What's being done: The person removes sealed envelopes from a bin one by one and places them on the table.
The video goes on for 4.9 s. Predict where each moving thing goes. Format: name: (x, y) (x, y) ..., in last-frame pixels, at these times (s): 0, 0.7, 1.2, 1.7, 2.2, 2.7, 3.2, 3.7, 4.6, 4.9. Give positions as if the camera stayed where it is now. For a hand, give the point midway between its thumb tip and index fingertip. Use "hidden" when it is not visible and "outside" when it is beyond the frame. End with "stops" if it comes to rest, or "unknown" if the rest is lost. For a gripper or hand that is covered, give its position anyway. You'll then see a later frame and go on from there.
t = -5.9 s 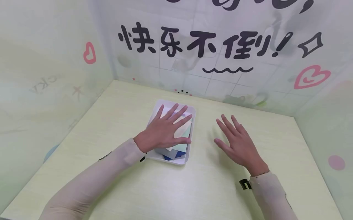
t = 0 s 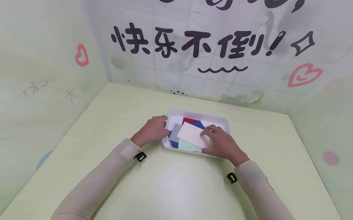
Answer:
cream white envelope: (196, 136) (223, 120) (243, 125) (240, 130) (238, 130) (237, 133) stops
mint green envelope: (189, 146) (189, 146) (189, 146) (189, 146) (189, 146) (189, 146) (197, 142) (195, 141) (196, 139) (199, 133)
right hand: (197, 143) (224, 131) (240, 134) (234, 134) (231, 135) (227, 128) (200, 141) (195, 145) (196, 145) (200, 140)

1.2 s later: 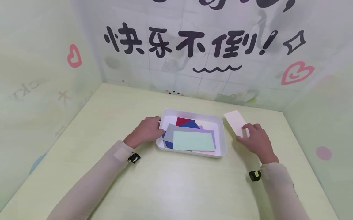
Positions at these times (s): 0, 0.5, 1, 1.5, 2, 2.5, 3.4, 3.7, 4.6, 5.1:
cream white envelope: (238, 124) (235, 129) (233, 129) (232, 132) stops
mint green envelope: (194, 141) (194, 141) (194, 141) (194, 141) (191, 143) (189, 142) (190, 139) (193, 134) (235, 123) (250, 128)
right hand: (235, 132) (229, 133) (227, 134) (222, 127) (196, 141) (192, 145) (193, 145) (197, 140) (235, 131) (246, 134)

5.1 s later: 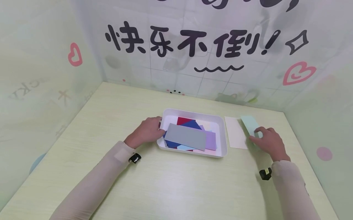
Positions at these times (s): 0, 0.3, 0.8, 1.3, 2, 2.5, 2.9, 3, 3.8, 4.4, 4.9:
right hand: (247, 134) (247, 136) (246, 136) (246, 136) (244, 131) (220, 121) (196, 128) (193, 130) (183, 142) (183, 141) (187, 137)

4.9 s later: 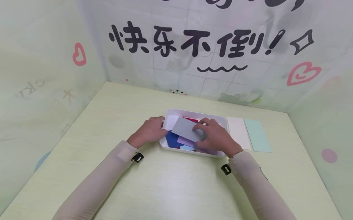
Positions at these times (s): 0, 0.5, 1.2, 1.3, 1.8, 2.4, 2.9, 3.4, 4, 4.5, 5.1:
gray envelope: (190, 130) (208, 122) (242, 123) (246, 124) (265, 128) (276, 135) (276, 136) (275, 138) stops
right hand: (190, 137) (208, 130) (240, 130) (244, 131) (260, 135) (270, 140) (269, 141) (263, 132) (237, 121) (208, 127) (193, 142)

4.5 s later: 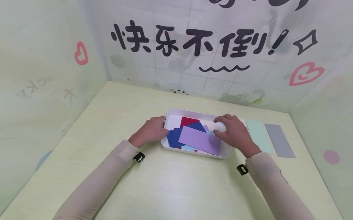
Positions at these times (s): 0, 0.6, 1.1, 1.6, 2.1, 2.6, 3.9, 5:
purple envelope: (200, 140) (197, 139) (197, 139) (196, 138) (196, 133) (203, 127) (253, 162) (243, 170)
right hand: (210, 127) (194, 142) (193, 146) (192, 145) (193, 142) (201, 137) (245, 164) (234, 169)

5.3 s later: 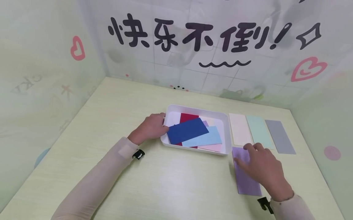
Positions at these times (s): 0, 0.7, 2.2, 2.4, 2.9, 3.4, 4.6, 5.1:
dark blue envelope: (188, 131) (188, 131) (186, 132) (187, 132) (187, 130) (189, 127) (228, 132) (255, 146)
right hand: (234, 154) (206, 136) (185, 134) (185, 134) (184, 134) (186, 131) (226, 138) (249, 149)

